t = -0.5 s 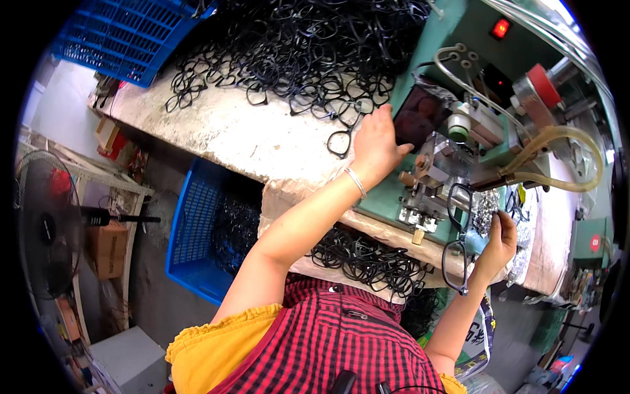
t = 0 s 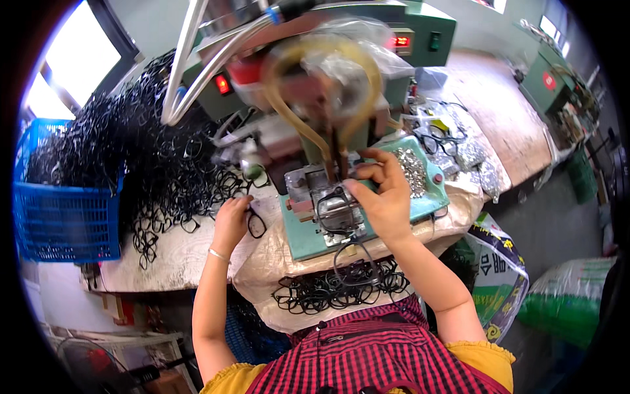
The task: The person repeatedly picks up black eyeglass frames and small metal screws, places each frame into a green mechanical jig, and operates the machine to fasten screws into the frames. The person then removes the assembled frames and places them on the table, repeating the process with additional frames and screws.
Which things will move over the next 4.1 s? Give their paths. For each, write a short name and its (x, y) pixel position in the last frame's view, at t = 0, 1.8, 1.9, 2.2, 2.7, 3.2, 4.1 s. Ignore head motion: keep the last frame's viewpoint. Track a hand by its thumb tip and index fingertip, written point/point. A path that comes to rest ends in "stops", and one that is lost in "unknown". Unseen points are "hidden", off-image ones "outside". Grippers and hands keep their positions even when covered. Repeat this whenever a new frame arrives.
black eyeglass frame: (346, 241) (346, 241) (346, 241) (346, 241) (346, 241) (340, 264) (405, 207)
left hand: (243, 212)/(251, 200) (305, 189)/(275, 172) (306, 188)/(275, 172) (299, 187)/(271, 175) (219, 214)/(216, 214) (342, 251)/(344, 244) (236, 206)/(236, 202)
right hand: (349, 185)/(362, 154) (420, 172)/(419, 163) (425, 174)/(425, 165) (407, 182)/(406, 171) (346, 187)/(356, 155) (396, 179)/(400, 167) (411, 162)/(409, 155)

